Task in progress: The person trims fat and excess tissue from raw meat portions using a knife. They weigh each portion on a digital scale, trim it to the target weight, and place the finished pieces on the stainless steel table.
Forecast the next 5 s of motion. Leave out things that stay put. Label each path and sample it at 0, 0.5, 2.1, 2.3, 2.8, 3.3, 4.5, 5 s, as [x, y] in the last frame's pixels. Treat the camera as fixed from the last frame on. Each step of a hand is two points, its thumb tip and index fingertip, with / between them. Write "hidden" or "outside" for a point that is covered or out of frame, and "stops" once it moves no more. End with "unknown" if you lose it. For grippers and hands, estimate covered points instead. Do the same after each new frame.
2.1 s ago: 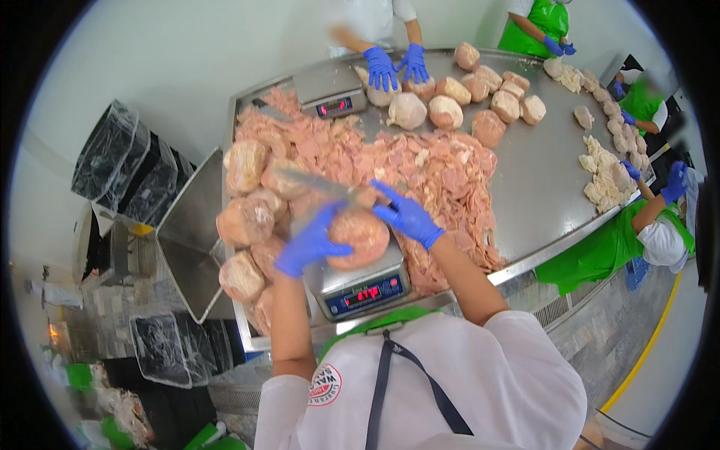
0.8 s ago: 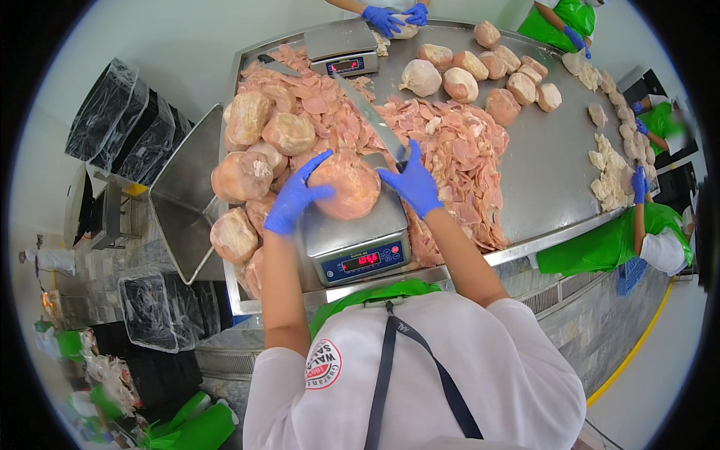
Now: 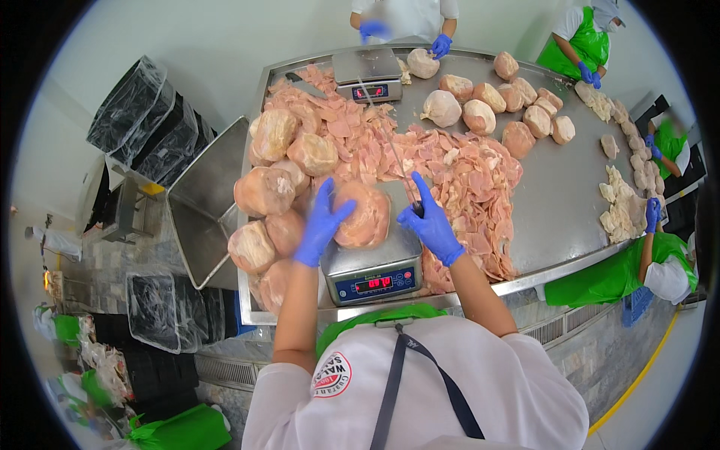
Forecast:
long knife with black handle: [403, 173] [408, 183] [415, 217] [416, 219] [417, 213] [426, 197] [430, 207] [431, 203]
round pink meat portion with white fat cap: [359, 214] [366, 214] [396, 217] [394, 221] [392, 223] [382, 221] [370, 210] [369, 210]
left hand: [352, 203]/[329, 181] [387, 228]/[360, 181] [417, 233]/[392, 181] [414, 237]/[392, 180] [406, 247]/[391, 186] [394, 252]/[382, 201] [373, 233]/[368, 212] [311, 205]/[323, 122]
right hand: [406, 214]/[418, 174] [424, 235]/[442, 198] [422, 227]/[421, 207] [424, 237]/[418, 222] [427, 229]/[420, 215] [427, 241]/[434, 217] [429, 244]/[435, 224] [432, 244]/[441, 221]

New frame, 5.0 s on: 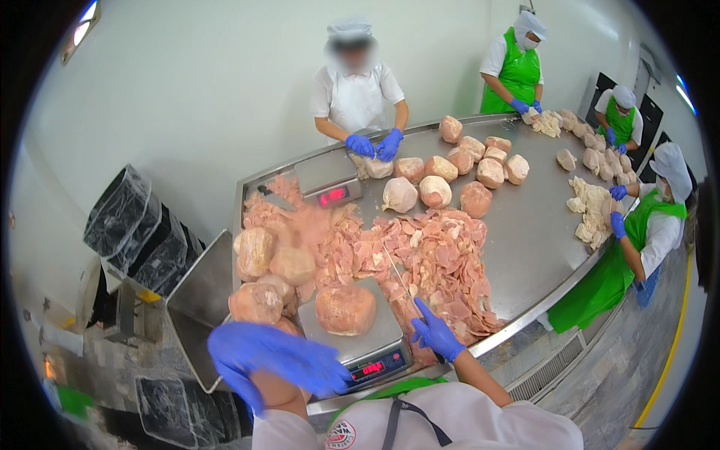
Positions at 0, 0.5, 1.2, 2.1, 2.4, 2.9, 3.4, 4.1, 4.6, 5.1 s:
long knife with black handle: [405, 288] [422, 300] [431, 304] [427, 311] [418, 303] [415, 300] [391, 272] [378, 271] [365, 264] [392, 296]
round pink meat portion with white fat cap: [345, 308] [345, 308] [345, 308] [345, 308] [348, 309] [348, 306] [361, 327] [343, 325] [355, 325] [342, 318]
left hand: [286, 324]/[282, 267] [336, 308]/[301, 267] [346, 317]/[325, 288] [315, 309]/[297, 290] [346, 303]/[323, 286] [354, 297]/[334, 272] [360, 331]/[342, 301] [353, 350]/[319, 321] [370, 344]/[357, 311] [351, 329]/[328, 299]
right hand: [414, 323]/[419, 301] [424, 328]/[433, 306] [441, 330]/[448, 307] [438, 342]/[439, 320] [434, 339]/[434, 318] [429, 328]/[429, 300] [385, 307]/[387, 292] [369, 314]/[366, 303] [370, 304]/[377, 279] [416, 332]/[413, 303]

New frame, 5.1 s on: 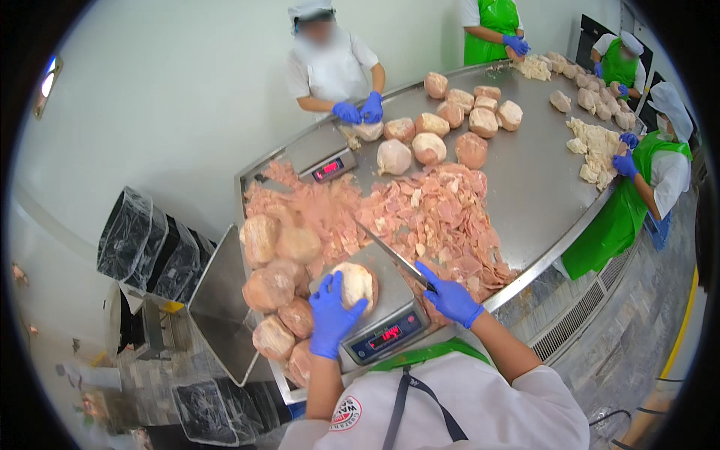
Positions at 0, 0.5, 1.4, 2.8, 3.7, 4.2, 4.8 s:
long knife with black handle: [398, 259] [403, 267] [391, 280] [370, 259] [397, 254] [391, 254] [389, 254]
left hand: [362, 298]/[335, 272] [307, 286]/[287, 270] [377, 288]/[346, 260] [380, 286]/[349, 260] [371, 285]/[348, 264] [371, 285]/[348, 263] unknown
right hand: [427, 293]/[421, 263] [443, 299]/[427, 275] [437, 313]/[413, 292] [403, 294]/[379, 264] [420, 289]/[408, 255] [417, 293]/[405, 257] [415, 293]/[404, 256]

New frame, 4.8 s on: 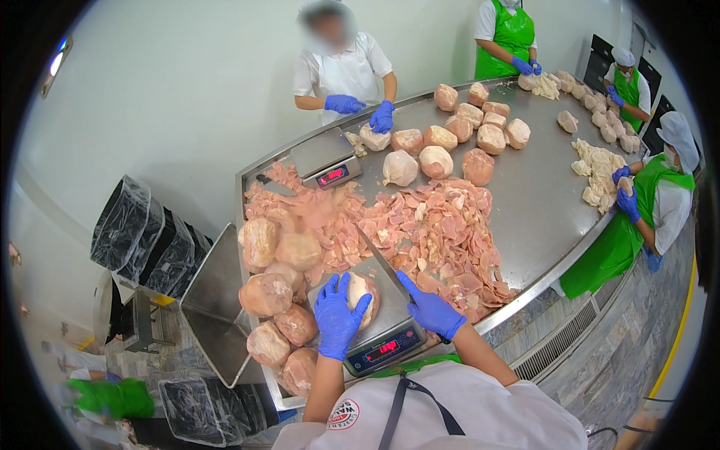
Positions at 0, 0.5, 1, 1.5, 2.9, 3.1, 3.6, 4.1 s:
long knife with black handle: [388, 268] [385, 272] [387, 273] [387, 273] [372, 270] [369, 276] [348, 277] [357, 274]
right hand: [412, 308]/[403, 271] [412, 309]/[403, 274] [411, 309]/[403, 273] [412, 311]/[403, 275] [414, 307]/[395, 276] [416, 309]/[390, 283] [409, 300]/[376, 283] [410, 304]/[381, 283]

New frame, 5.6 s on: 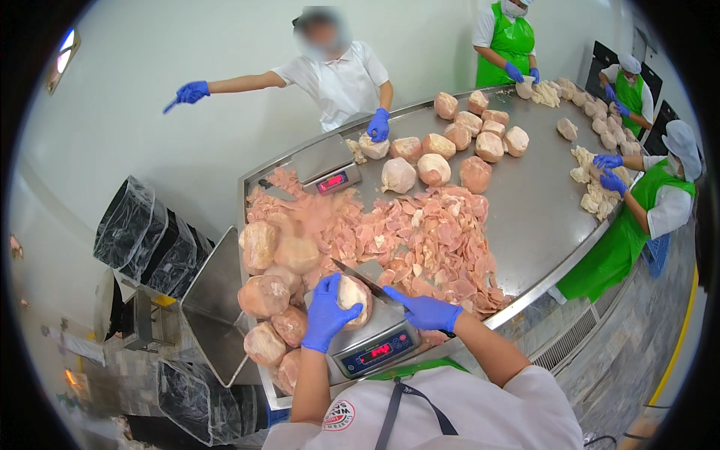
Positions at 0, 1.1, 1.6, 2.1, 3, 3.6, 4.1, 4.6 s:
long knife with black handle: [369, 285] [397, 283] [396, 279] [397, 280] [362, 274] [355, 268] [354, 270] [359, 279]
round pink meat portion with white fat cap: [347, 300] [341, 298] [339, 296] [340, 295] [342, 291] [343, 293] [337, 288] [335, 291]
left hand: [362, 309]/[338, 276] [361, 296]/[349, 288] [354, 293]/[346, 294] [334, 283]/[327, 279] [340, 278]/[331, 267] [338, 279]/[327, 270] [332, 273]/[321, 266] [330, 276]/[318, 269]
right hand: [410, 315]/[388, 285] [414, 314]/[409, 284] [420, 309]/[409, 282] [417, 309]/[409, 283] [389, 319]/[380, 283] [381, 311]/[372, 275] [379, 311]/[369, 278] [383, 317]/[372, 283]

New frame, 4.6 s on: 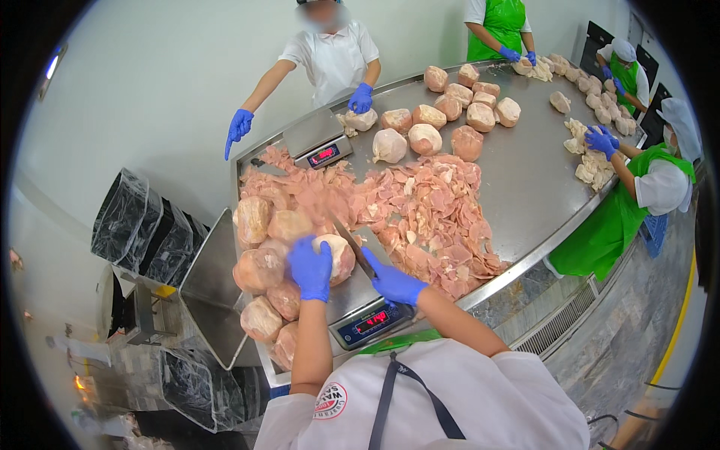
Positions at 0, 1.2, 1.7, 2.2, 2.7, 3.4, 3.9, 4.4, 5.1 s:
long knife with black handle: [353, 245] [365, 252] [411, 222] [400, 225] [401, 225] [402, 233] [391, 232] [392, 227] [393, 214]
round pink meat portion with white fat cap: [330, 259] [341, 267] [344, 268] [344, 268] [347, 261] [348, 262] [349, 260] [349, 256] [354, 261]
left hand: [324, 244]/[312, 238] [341, 254]/[331, 243] [315, 239]/[309, 232] [334, 253]/[320, 242] [330, 235]/[334, 230] [329, 251]/[326, 241] [357, 258]/[329, 235] [352, 256]/[330, 232] [319, 256]/[309, 244]
right hand: [379, 283]/[366, 250] [391, 287]/[380, 255] [422, 263]/[427, 231] [413, 264]/[415, 234] [412, 265]/[414, 235] [412, 268]/[415, 240] [417, 270]/[414, 243] [411, 257]/[414, 245] [417, 255]/[416, 244]

